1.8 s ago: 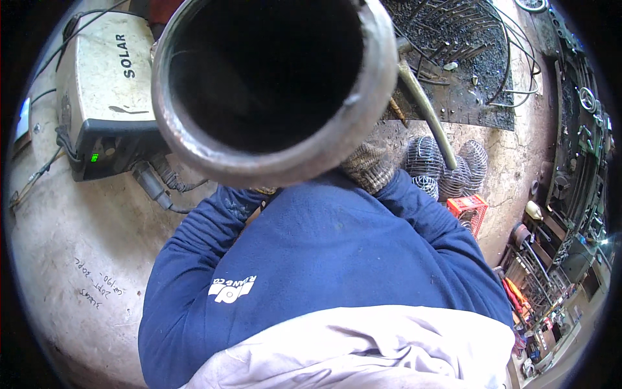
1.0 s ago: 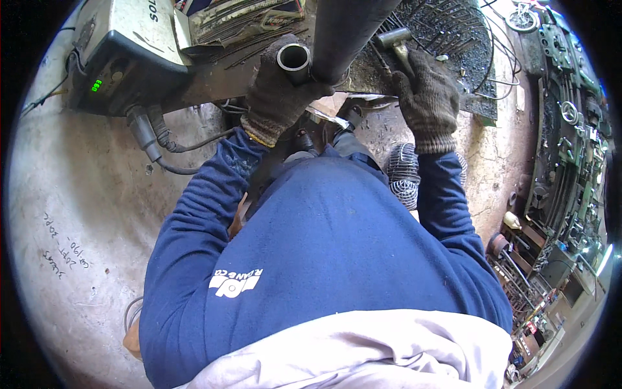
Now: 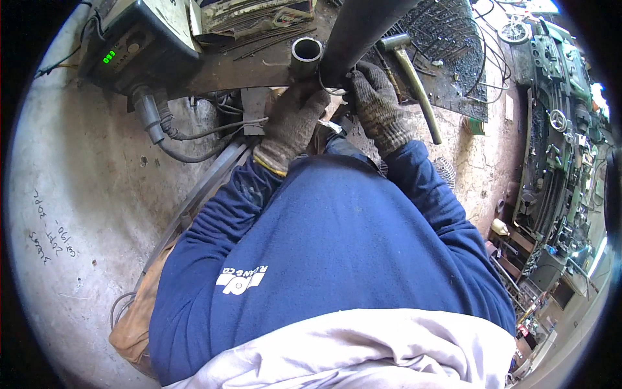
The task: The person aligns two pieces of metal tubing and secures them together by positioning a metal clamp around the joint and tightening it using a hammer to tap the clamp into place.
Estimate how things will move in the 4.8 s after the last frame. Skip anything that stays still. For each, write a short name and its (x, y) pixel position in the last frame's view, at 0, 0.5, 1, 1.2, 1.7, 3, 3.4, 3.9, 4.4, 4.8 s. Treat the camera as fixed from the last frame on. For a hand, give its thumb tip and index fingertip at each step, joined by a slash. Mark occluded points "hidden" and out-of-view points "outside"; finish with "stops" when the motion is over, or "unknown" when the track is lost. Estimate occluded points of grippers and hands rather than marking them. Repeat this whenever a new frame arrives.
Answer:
U-shaped metal wire clamp: (332, 91) (336, 113) (338, 112) (334, 116) (335, 120) (346, 98) (349, 87) (355, 82) stops
left hand: (324, 95)/(317, 89) (321, 101)/(331, 101) (324, 102)/(338, 96) (322, 104)/(332, 101) (329, 107)/(337, 106) (329, 106)/(335, 99) (318, 94)/(336, 85) (333, 112)/(337, 100) stops
right hand: (352, 74)/(348, 68) (365, 89)/(353, 78) (369, 91)/(356, 81) (365, 100)/(356, 91) (365, 107)/(365, 90) (362, 120)/(351, 113) (353, 134)/(347, 119) (354, 134)/(351, 115) (356, 137)/(347, 120) (357, 133)/(346, 124)

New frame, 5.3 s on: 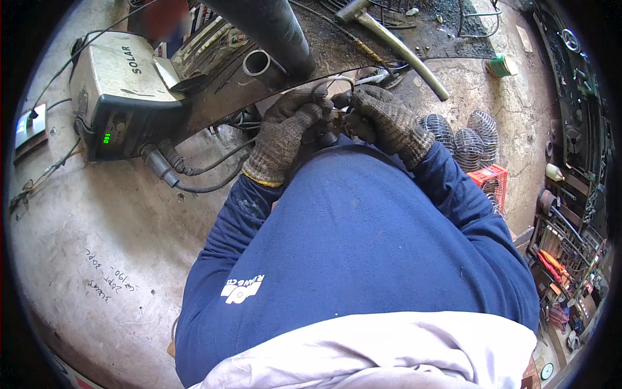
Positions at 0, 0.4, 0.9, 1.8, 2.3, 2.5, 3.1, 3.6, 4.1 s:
U-shaped metal wire clamp: (334, 78) (326, 120) (315, 104) (309, 80) (304, 75) (307, 73) (299, 73) (311, 70) (306, 73)
left hand: (316, 109)/(322, 93) (300, 97)/(302, 81) (296, 102)/(298, 88) (310, 89)/(289, 73) (307, 77)/(275, 58) (305, 75)/(275, 58) (309, 77)/(284, 58) (314, 77)/(271, 53) (309, 78)/(284, 60)
right hand: (348, 117)/(339, 100) (340, 97)/(330, 86) (322, 85)/(320, 71) (317, 55)/(317, 48) (320, 55)/(311, 50) (334, 49)/(326, 44) (313, 62)/(312, 49) (320, 60)/(318, 46) (317, 60)/(315, 51)

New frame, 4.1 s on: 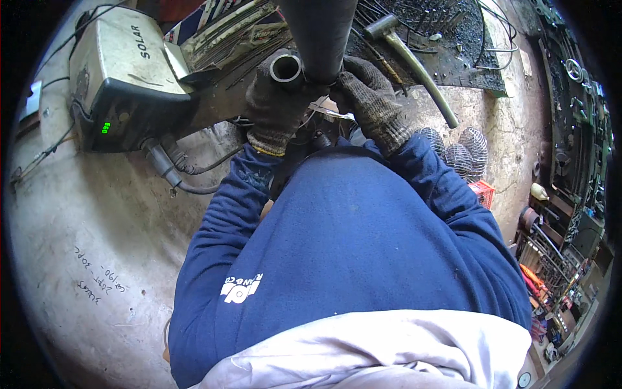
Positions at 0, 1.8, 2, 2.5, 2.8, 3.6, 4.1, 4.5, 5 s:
metal hammer: (415, 66) (385, 97) (375, 101) (392, 96) (381, 97) (401, 55) (408, 66) stops
U-shaped metal wire clamp: (325, 84) (323, 81) (325, 80) (323, 81) (322, 82) (328, 82) (331, 81) (331, 107) (352, 123)
left hand: (327, 89)/(303, 66) (309, 84)/(295, 61) (313, 86)/(300, 60) (313, 84)/(293, 62) (313, 85)/(298, 63) (322, 82)/(290, 62) (322, 77)/(289, 59) (306, 101)/(304, 91) (328, 110)/(331, 94)
right hand: (339, 72)/(335, 62) (383, 72)/(372, 75) (367, 82)/(362, 82) (388, 74)/(379, 81) (374, 78)/(367, 79) (390, 56)/(393, 29) (347, 70)/(331, 58) (345, 78)/(340, 69) (388, 91)/(372, 70)

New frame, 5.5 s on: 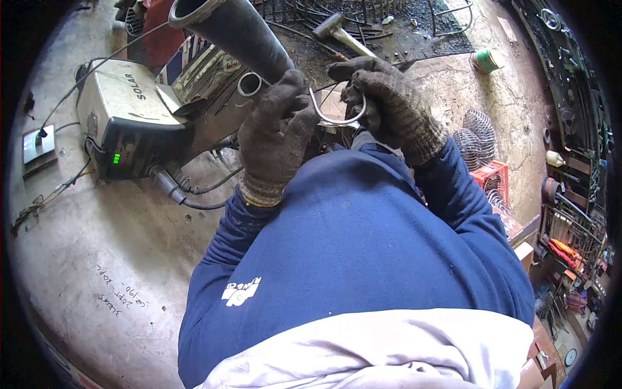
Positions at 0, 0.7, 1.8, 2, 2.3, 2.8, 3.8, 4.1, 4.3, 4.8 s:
U-shaped metal wire clamp: (338, 122) (351, 45) outside outside outside outside (351, 16) (352, 27) stops
left hand: (309, 108)/(303, 86) (323, 89)/(336, 80) (371, 19)/(374, 16) (369, 19)/(373, 17) (373, 22)/(374, 20) (329, 79)/(323, 78) (355, 46)/(344, 40) (359, 59)/(348, 55) (360, 64)/(347, 60) (353, 63)/(347, 56)
right hand: (358, 77)/(339, 72) (381, 87)/(363, 91) (417, 23)/(397, 27) (415, 22)/(396, 27) (416, 17)/(400, 21) outside (392, 36)/(379, 50) (397, 47)/(388, 64) (401, 47)/(391, 68) (396, 49)/(386, 69)

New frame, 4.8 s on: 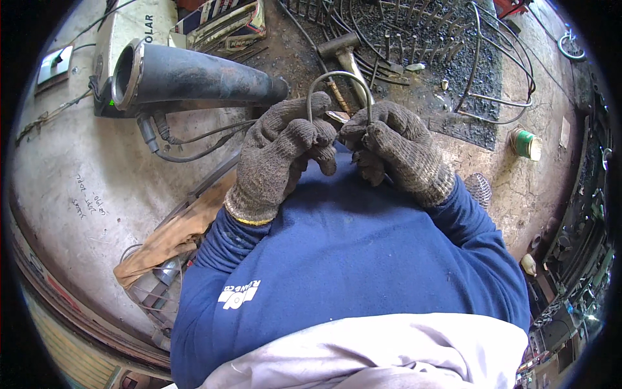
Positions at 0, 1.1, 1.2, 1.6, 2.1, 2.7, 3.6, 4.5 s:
U-shaped metal wire clamp: (339, 74) (308, 135) (302, 145) (289, 142) (291, 105) (290, 102) (284, 98) (289, 95)
left hand: (302, 124)/(320, 102) (282, 129)/(288, 115) (275, 130)/(282, 119) (267, 132)/(275, 123) (270, 101)/(277, 88) (266, 113)/(232, 82) (281, 105)/(261, 67) (278, 96)/(261, 70)
right hand: (369, 122)/(353, 133) (328, 117)/(317, 95) (315, 117)/(309, 92) (295, 121)/(315, 86) (301, 99)/(309, 89) (301, 91)/(306, 86) (293, 91)/(297, 84) (315, 97)/(326, 77)

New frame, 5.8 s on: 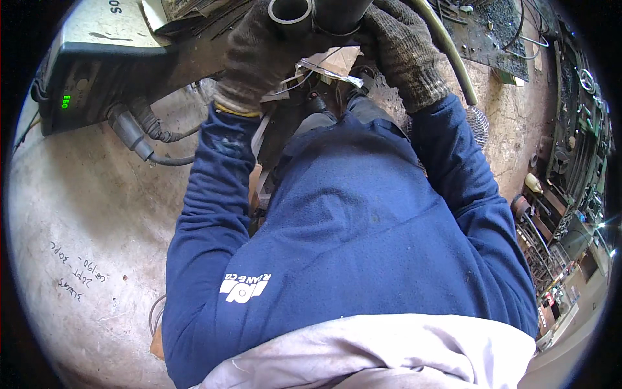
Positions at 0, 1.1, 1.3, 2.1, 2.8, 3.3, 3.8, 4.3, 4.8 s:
metal hammer: (442, 39) (448, 33) (445, 33) (403, 82) (407, 86) (410, 86) (410, 98) (410, 74) (416, 68)
right hand: (359, 3)/outside (459, 22)/(469, 8) (437, 29)/(449, 16) (408, 86)/(403, 62) (410, 88)/(400, 61) (413, 84)/(404, 57) (404, 105)/(397, 78) (405, 81)/(403, 57) (415, 79)/(406, 52)

